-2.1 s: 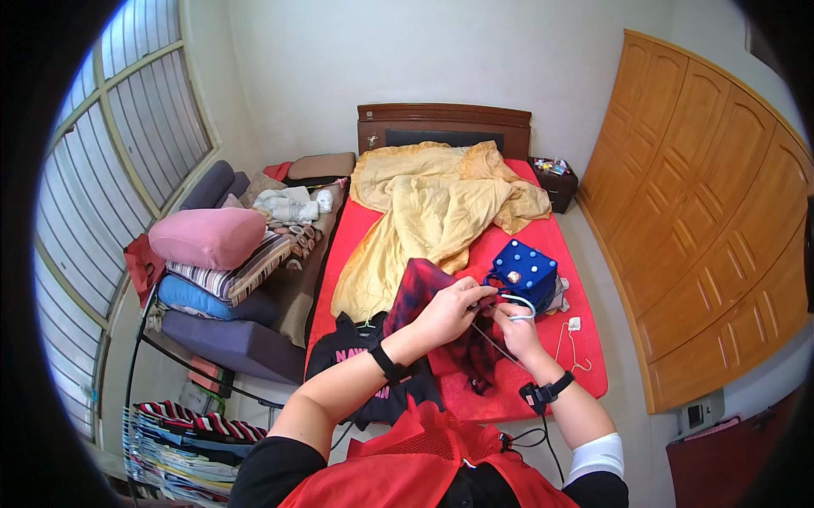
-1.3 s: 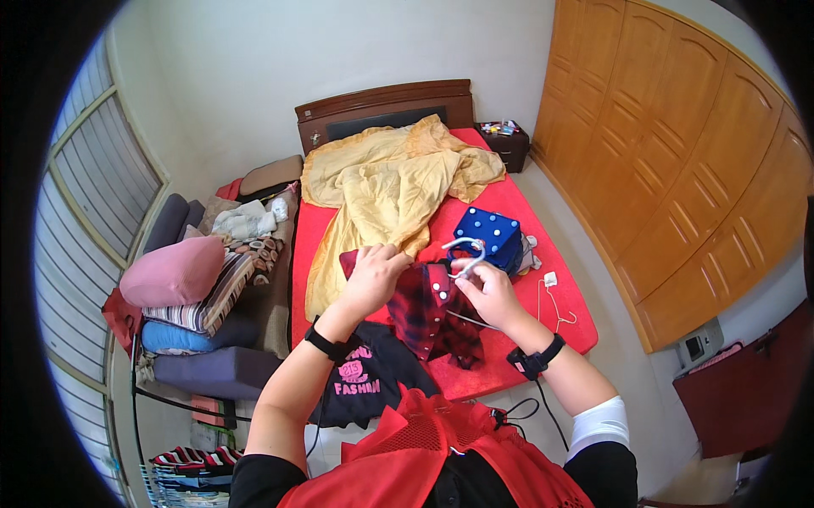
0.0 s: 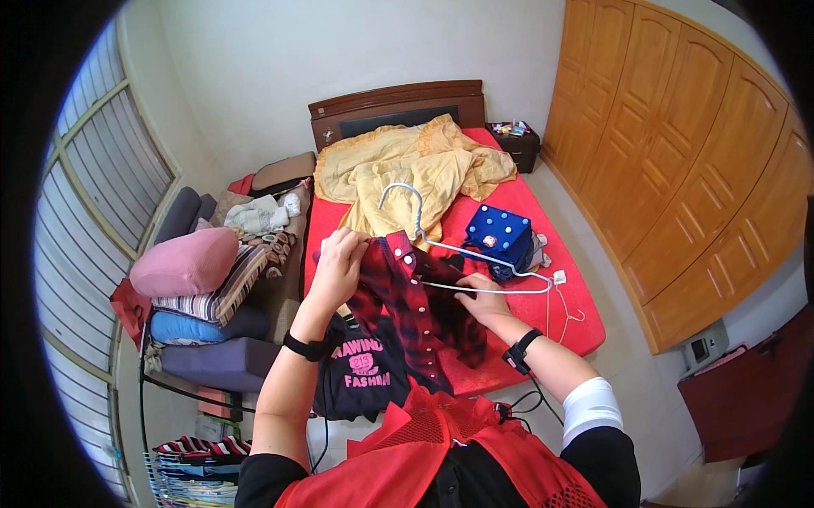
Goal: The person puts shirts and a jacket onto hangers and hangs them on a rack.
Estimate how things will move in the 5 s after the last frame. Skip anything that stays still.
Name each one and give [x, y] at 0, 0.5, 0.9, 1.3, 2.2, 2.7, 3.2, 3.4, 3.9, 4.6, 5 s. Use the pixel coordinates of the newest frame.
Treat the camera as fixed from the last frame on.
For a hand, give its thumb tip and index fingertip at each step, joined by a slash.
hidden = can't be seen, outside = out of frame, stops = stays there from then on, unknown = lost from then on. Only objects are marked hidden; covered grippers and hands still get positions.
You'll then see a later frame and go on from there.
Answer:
red plaid shirt: [413, 298] [411, 308] [398, 321] [382, 331] [389, 350] [425, 394] [414, 422] [417, 443] [406, 447] [371, 472] [345, 421]
pale blue hanger: [426, 249] [392, 257] [383, 257] [372, 260] [392, 282] [426, 325] [432, 361] [422, 392] [403, 469] [351, 492] [344, 409]
left hand: [365, 246]/[367, 242] [327, 260]/[331, 255] [313, 275]/[316, 269] [304, 283]/[305, 277] [317, 295]/[319, 290] [342, 351]/[342, 347] [315, 419]/[309, 409] [333, 454]/[318, 436] [352, 503]/[349, 499] outside [290, 425]/[288, 423]
right hand: [459, 296]/[460, 283] [483, 274]/[484, 272] [483, 254]/[483, 249] [451, 250]/[452, 241] [469, 324]/[477, 308] [514, 357]/[527, 357] [523, 389]/[538, 388] [512, 412]/[524, 408] [471, 465]/[478, 459] [411, 473]/[415, 467] [391, 400]/[393, 396]

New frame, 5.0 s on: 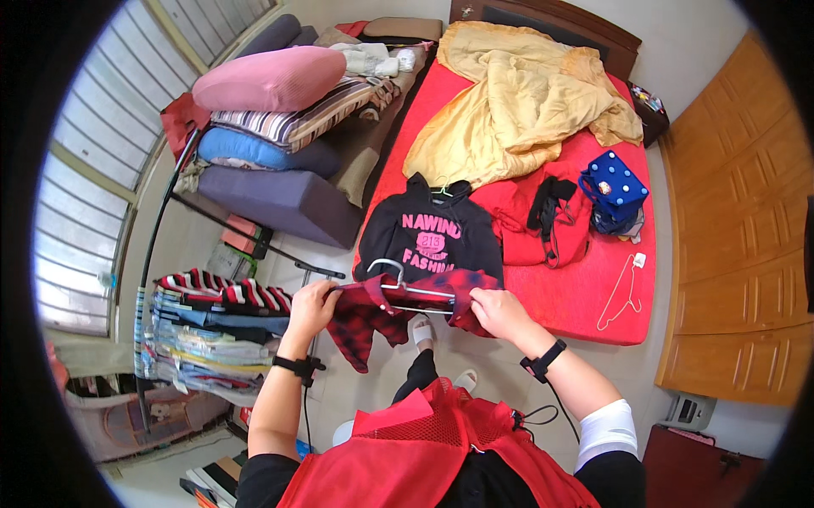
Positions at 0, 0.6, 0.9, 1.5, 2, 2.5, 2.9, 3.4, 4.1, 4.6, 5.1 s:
red plaid shirt: [401, 305] [430, 237] [431, 235] [446, 240] stops
pale blue hanger: [402, 290] [435, 199] stops
red jacket with black collar: [541, 216] [541, 216] [541, 216] [541, 216] [541, 216] [546, 216] [552, 213] [573, 205] [573, 219] [608, 223] [622, 250]
left hand: [339, 292]/[336, 288] [389, 190]/[385, 190] [396, 196]/[392, 185] [452, 245]/[451, 234] [509, 244]/[507, 234] [526, 232]/[522, 223] [532, 230]/[533, 216] [557, 247]/[567, 236] [550, 243]/[562, 234] [593, 242]/[580, 220] [605, 234]/[603, 228]
right hand: [474, 303]/[475, 300] [482, 203]/[484, 204] [480, 211]/[483, 204] [524, 268]/[525, 268] [543, 275]/[543, 276] [566, 309]/[564, 309] [567, 293]/[565, 292] [582, 253]/[587, 231] [583, 246]/[582, 244] [609, 228]/[604, 227] [622, 247]/[623, 253]

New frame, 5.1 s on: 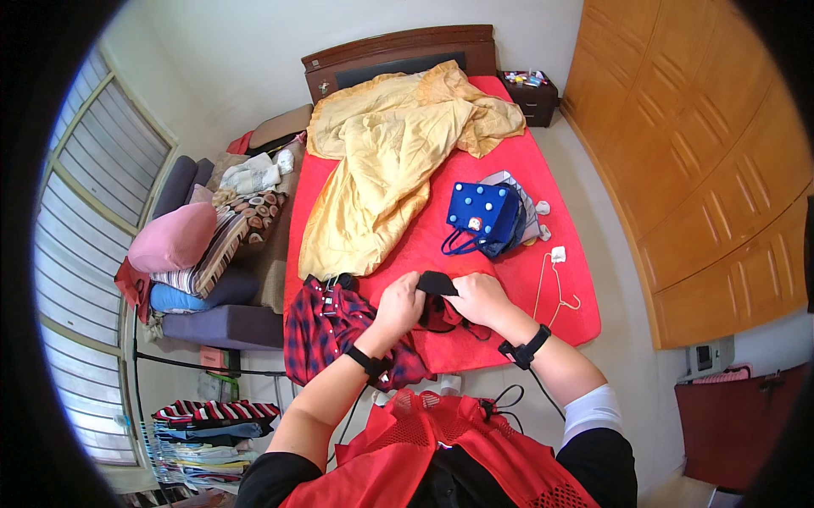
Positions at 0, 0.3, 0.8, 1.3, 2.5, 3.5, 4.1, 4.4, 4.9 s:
red jacket with black collar: [443, 298] [443, 303] [435, 283] [426, 327] [482, 307] [474, 306] [452, 316] [447, 320] [430, 333]
pale yellow hanger: [553, 295] [553, 295] [553, 295] [553, 295] [553, 295] [551, 311] [622, 283] [535, 317] [480, 316]
left hand: [421, 289]/[417, 284] [411, 278]/[406, 276] [373, 252]/[374, 242] [372, 318]/[362, 307] [402, 299]/[396, 299] [391, 302]/[384, 299] [404, 262]/[393, 262] [407, 259]/[396, 258] [430, 267]/[418, 263]
right hand: [444, 294]/[456, 296] [454, 310]/[465, 304] [507, 242]/[504, 231] [511, 259]/[503, 243] [543, 340]/[545, 346] [555, 351]/[554, 350] [613, 323]/[610, 312] [549, 325]/[541, 320] [481, 310]/[476, 313]

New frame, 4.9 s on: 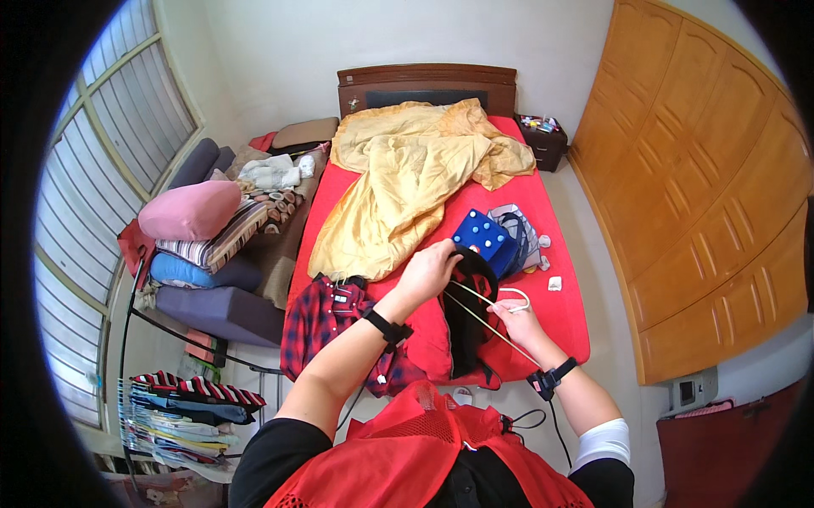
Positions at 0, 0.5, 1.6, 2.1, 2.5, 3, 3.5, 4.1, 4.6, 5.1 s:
red jacket with black collar: [452, 317] [451, 305] [467, 317] [466, 310] [453, 306] [478, 300] [492, 294] [489, 295] [482, 303] [478, 314]
pale yellow hanger: [490, 315] [499, 318] [493, 323] [479, 328] [472, 322] [472, 284] [491, 250] [483, 247] [482, 253] [481, 262]
left hand: [459, 257]/[449, 254] [496, 291]/[486, 286] [433, 275]/[451, 270] [416, 278]/[436, 269] [403, 277]/[422, 267] [405, 262]/[412, 254] [427, 256]/[429, 249] [412, 251]/[414, 241] [410, 257]/[413, 246] [409, 268]/[411, 254]
right hand: [494, 306]/[489, 310] [496, 293]/[488, 298] [504, 311]/[499, 303] [501, 317]/[504, 289] [495, 305]/[496, 300] [559, 300]/[564, 295] [576, 263]/[572, 270] [563, 276]/[568, 271] [549, 281]/[548, 278] [535, 287]/[538, 282]

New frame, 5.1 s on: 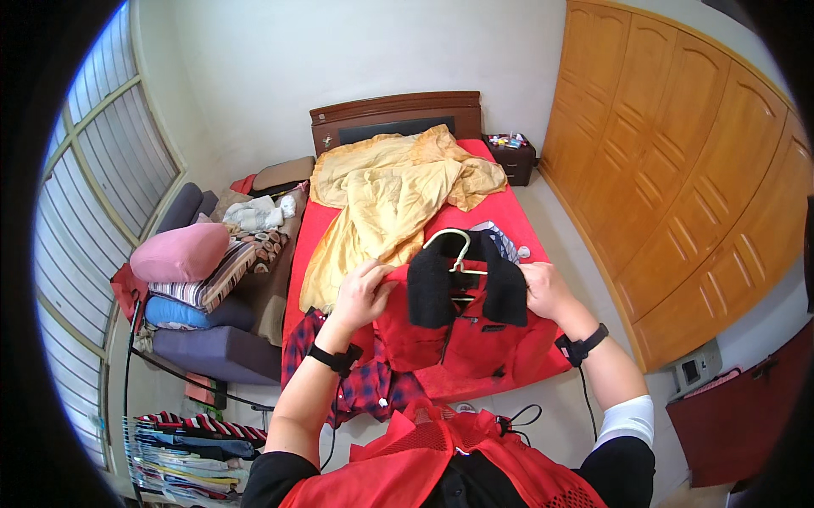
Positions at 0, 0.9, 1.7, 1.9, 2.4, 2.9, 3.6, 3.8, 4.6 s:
red jacket with black collar: [460, 317] [417, 341] [319, 354] [291, 360] [222, 378] [198, 383] [193, 392] [193, 398] [192, 416]
pale yellow hanger: [458, 272] [387, 297] [244, 325] [207, 336] [150, 348] [127, 361] [130, 384] [130, 390] [138, 412]
left hand: [393, 284]/[393, 271] [350, 341]/[350, 325] [287, 332]/[275, 305] [244, 339]/[232, 315] [178, 347]/[172, 330] [147, 358]/[144, 349] [147, 385]/[148, 385] [146, 392]/[147, 392] [154, 410]/[157, 412]
right hand: [509, 286]/[512, 282] [454, 314]/[452, 309] [336, 335]/[327, 330] [302, 345]/[291, 336] [229, 352]/[219, 346] [182, 362]/[173, 356] [174, 383]/[167, 380] [177, 393]/[168, 389] [193, 419]/[181, 412]

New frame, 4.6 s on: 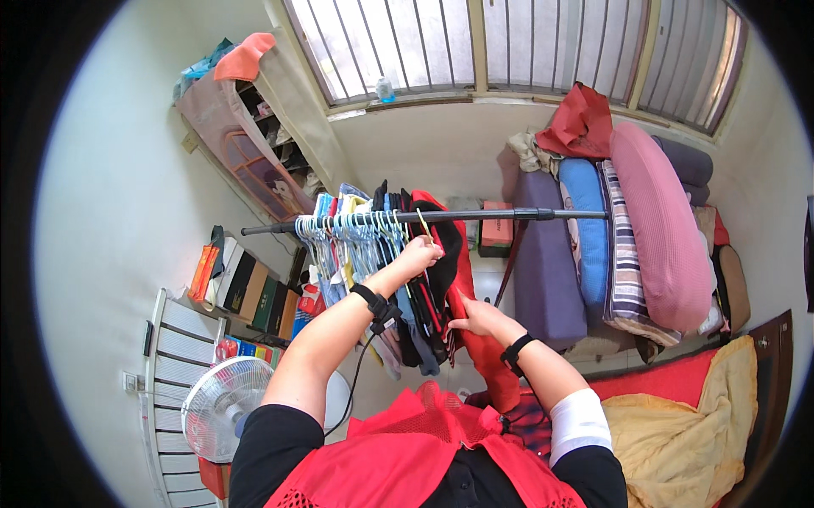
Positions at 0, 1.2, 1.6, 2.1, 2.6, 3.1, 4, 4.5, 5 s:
red plaid shirt: [528, 422] [528, 422] [528, 422] [528, 422] [528, 422] [528, 422] [546, 458] [538, 462] [536, 454]
pale blue hanger: hidden hidden [581, 448] [581, 448] [581, 448] [581, 448] [585, 441] [547, 447] [541, 454]
black hoodie with pink print: hidden hidden [588, 459] [588, 459] [588, 459] [588, 459] [588, 459] [588, 459] [567, 446]
left hand: [446, 248]/[445, 248] [444, 330]/[452, 308] [479, 415]/[490, 405] [516, 474]/[524, 466] [530, 473]/[533, 466] [541, 457]/[543, 452] [567, 458]/[568, 450] [549, 457]/[545, 459] [540, 463]/[539, 463]
right hand: [453, 325]/[460, 289] [515, 369]/[534, 348] [508, 491]/[522, 487] outside outside [566, 468]/[568, 464] [576, 464]/[577, 461] [573, 466]/[575, 460] [570, 457]/[570, 452]

